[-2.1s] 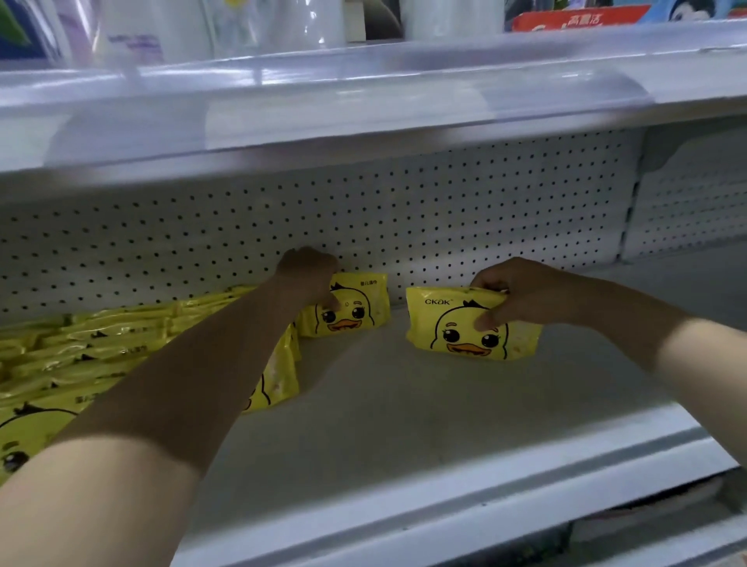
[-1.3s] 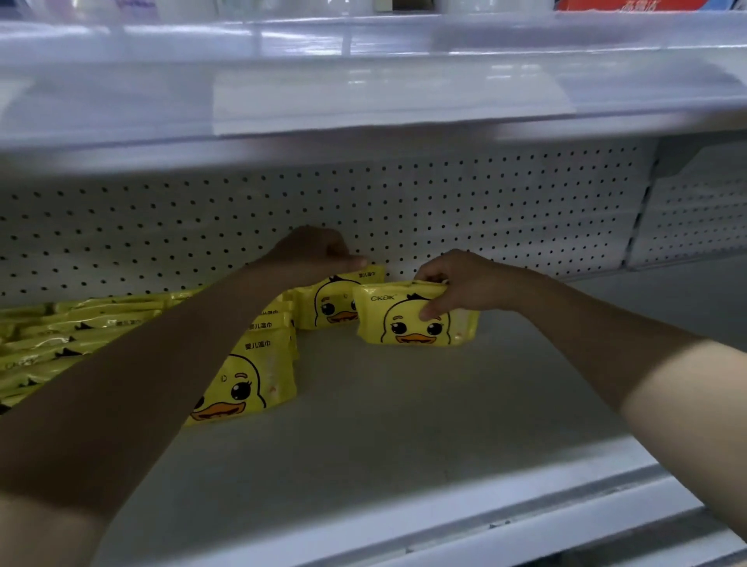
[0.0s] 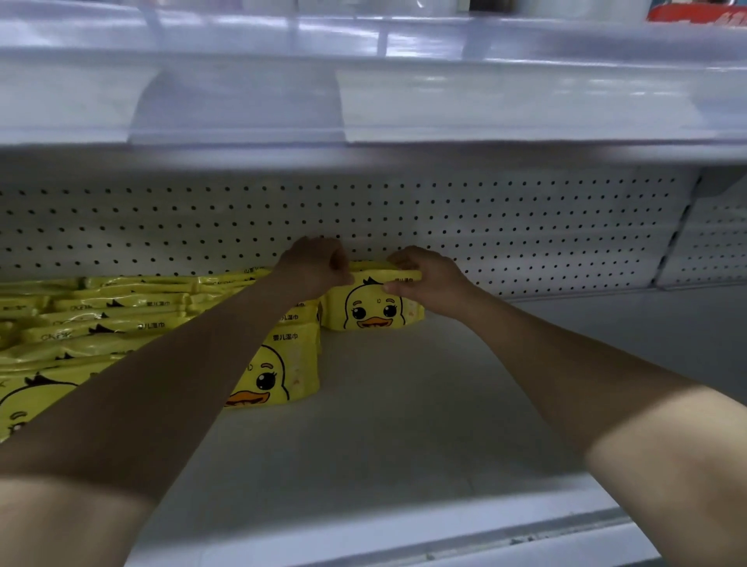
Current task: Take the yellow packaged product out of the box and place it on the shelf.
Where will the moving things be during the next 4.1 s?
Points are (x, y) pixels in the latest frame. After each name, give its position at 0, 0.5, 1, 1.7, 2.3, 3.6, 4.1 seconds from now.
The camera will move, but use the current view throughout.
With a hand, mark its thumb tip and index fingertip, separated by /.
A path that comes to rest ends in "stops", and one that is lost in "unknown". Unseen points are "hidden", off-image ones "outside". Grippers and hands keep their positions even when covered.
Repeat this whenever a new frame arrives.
left hand: (353, 282)/(342, 271) (372, 297)/(350, 259) (366, 560)/(287, 476) unknown
right hand: (384, 287)/(389, 261) (429, 303)/(426, 255) (477, 505)/(459, 399) outside outside outside outside

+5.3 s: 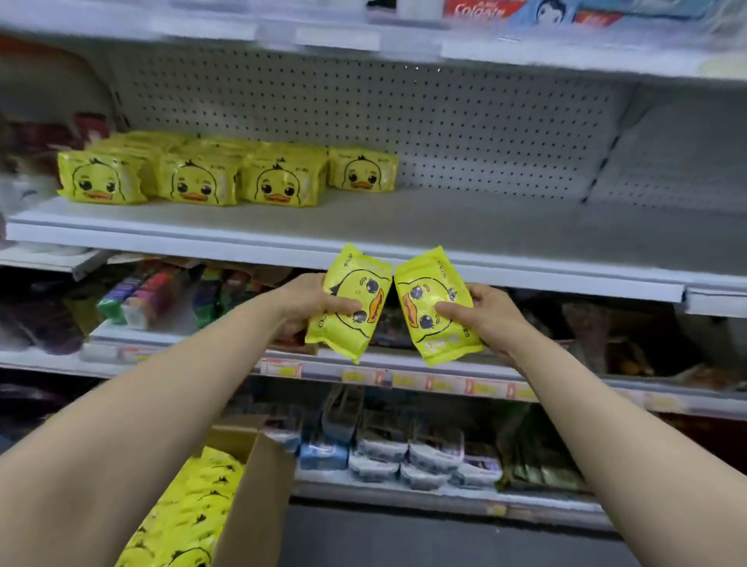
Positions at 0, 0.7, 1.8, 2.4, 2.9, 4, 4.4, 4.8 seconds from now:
yellow duck wipes pack: (350, 302) (376, 180) (361, 175) (346, 161) (346, 161) hidden hidden hidden
yellow duck wipes pack: (437, 305) (454, 202) (409, 196) (403, 195) (403, 196) (361, 182) (357, 180) (358, 176)
left hand: (359, 312)/(360, 301) (391, 188)/(379, 180) (359, 183)/(361, 155) (396, 179)/(395, 176) (398, 175)/(393, 177) (357, 164)/(341, 153) (349, 159)/(332, 131) (320, 201)/(295, 179)
right hand: (431, 312)/(441, 301) (455, 208)/(463, 199) (412, 196)/(410, 185) (415, 182)/(418, 178) (424, 182)/(427, 179) (367, 189)/(379, 160) (369, 177)/(387, 146) (369, 202)/(381, 174)

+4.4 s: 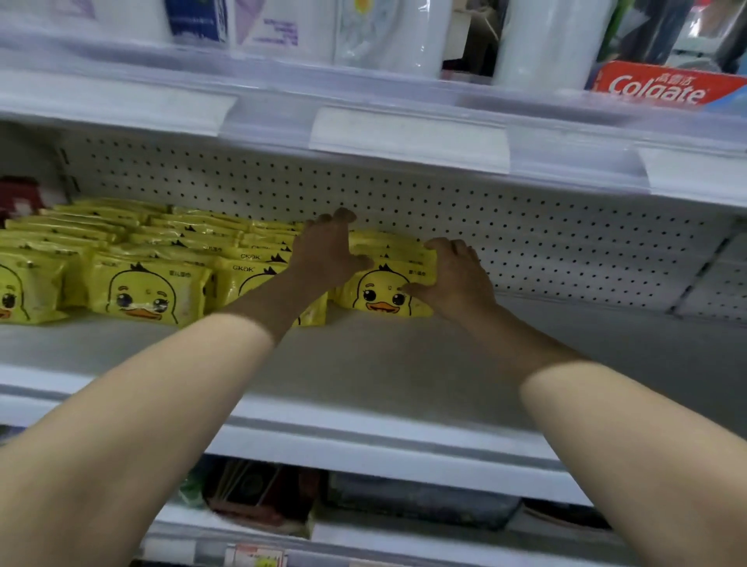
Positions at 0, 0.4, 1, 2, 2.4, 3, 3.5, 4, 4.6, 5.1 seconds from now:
yellow duck wipes pack: hidden hidden hidden outside outside outside outside outside outside (365, 385)
yellow duck wipes pack: hidden hidden hidden hidden outside outside outside outside outside (507, 466)
left hand: (375, 264)/(351, 221) (333, 352)/(295, 310) outside outside outside outside outside outside outside/(239, 565) (368, 393)/(350, 358)
right hand: (402, 288)/(427, 244) (413, 358)/(429, 304) outside/(216, 541) outside outside outside outside outside outside (513, 486)/(510, 443)

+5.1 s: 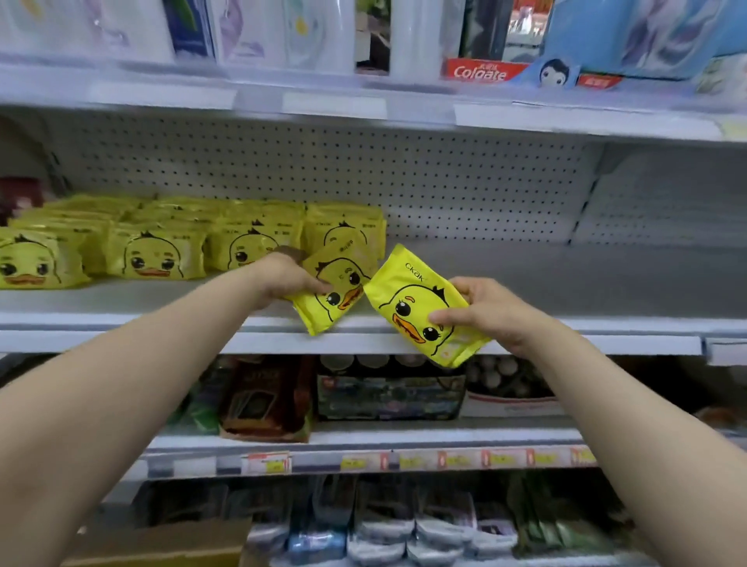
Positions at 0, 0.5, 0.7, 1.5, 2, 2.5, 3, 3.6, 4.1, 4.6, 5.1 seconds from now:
yellow duck wipes pack: (333, 285) (343, 255) (342, 244) (334, 223) hidden hidden hidden hidden hidden hidden hidden
yellow duck wipes pack: (423, 306) (407, 276) (394, 272) (347, 253) (340, 246) stops
left hand: (335, 289)/(321, 274) (343, 250)/(340, 227) (338, 245)/(337, 220) (325, 178)/(326, 198) (324, 188)/(319, 203) (328, 231)/(309, 216) (234, 381)/(201, 343) outside outside outside outside
right hand: (429, 320)/(428, 302) (413, 281)/(411, 268) (401, 276)/(397, 262) (354, 256)/(351, 235) (347, 239)/(354, 213) (374, 255)/(377, 213) (316, 368)/(306, 308) (78, 514)/(76, 436) outside/(31, 546) outside outside

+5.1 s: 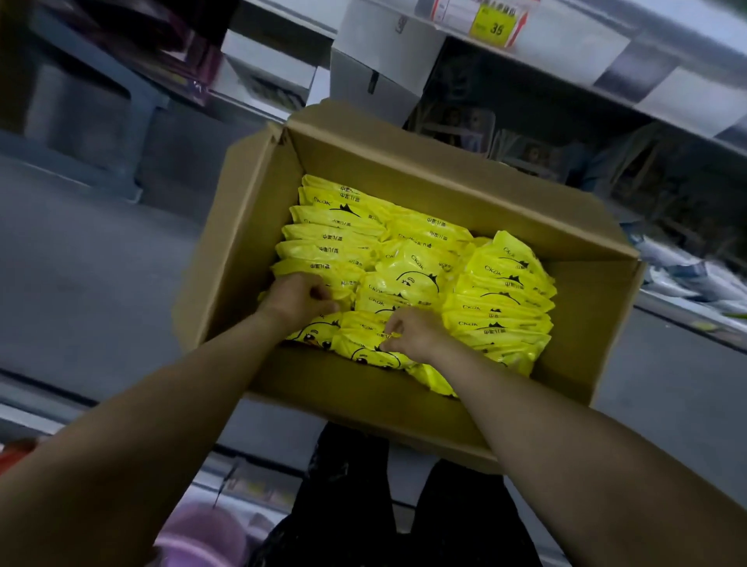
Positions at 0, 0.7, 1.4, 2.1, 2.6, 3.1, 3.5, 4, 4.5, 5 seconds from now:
yellow duck wipes pack: (306, 324) (298, 330) (728, 419) hidden hidden hidden hidden hidden hidden hidden
yellow duck wipes pack: (373, 341) (387, 330) outside hidden hidden hidden hidden hidden hidden hidden
left hand: (338, 311)/(327, 305) (325, 310)/(313, 305) outside/(679, 361) unknown
right hand: (378, 349)/(388, 336) (408, 309)/(408, 309) outside unknown

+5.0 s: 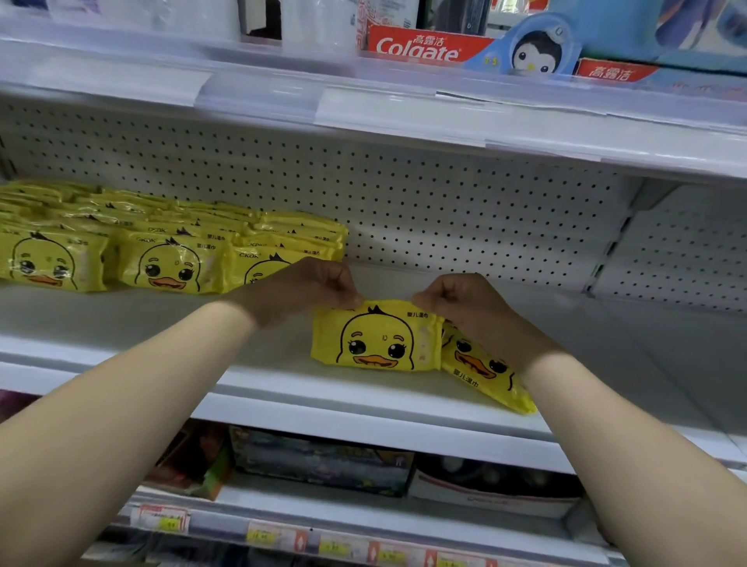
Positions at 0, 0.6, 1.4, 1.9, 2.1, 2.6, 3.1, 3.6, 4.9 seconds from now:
yellow duck wipes pack: (377, 336) (375, 335) (372, 317) (391, 249) stops
yellow duck wipes pack: (482, 367) (482, 367) (482, 367) (482, 367) (482, 367) (482, 367) (482, 367) (486, 366) (464, 351)
left hand: (362, 308)/(351, 304) (359, 301)/(355, 299) (368, 321)/(357, 301) (383, 252)/(377, 230) (380, 250)/(378, 224) (374, 248)/(368, 218) (409, 247)/(402, 219) (498, 336)/(501, 319) (422, 307)/(423, 309)
right hand: (412, 297)/(420, 307) (396, 307)/(400, 301) (387, 300)/(394, 268) (411, 253)/(419, 221) (404, 252)/(416, 222) (401, 253)/(426, 226) (426, 240)/(457, 211) (502, 328)/(515, 336) (508, 336)/(515, 334)

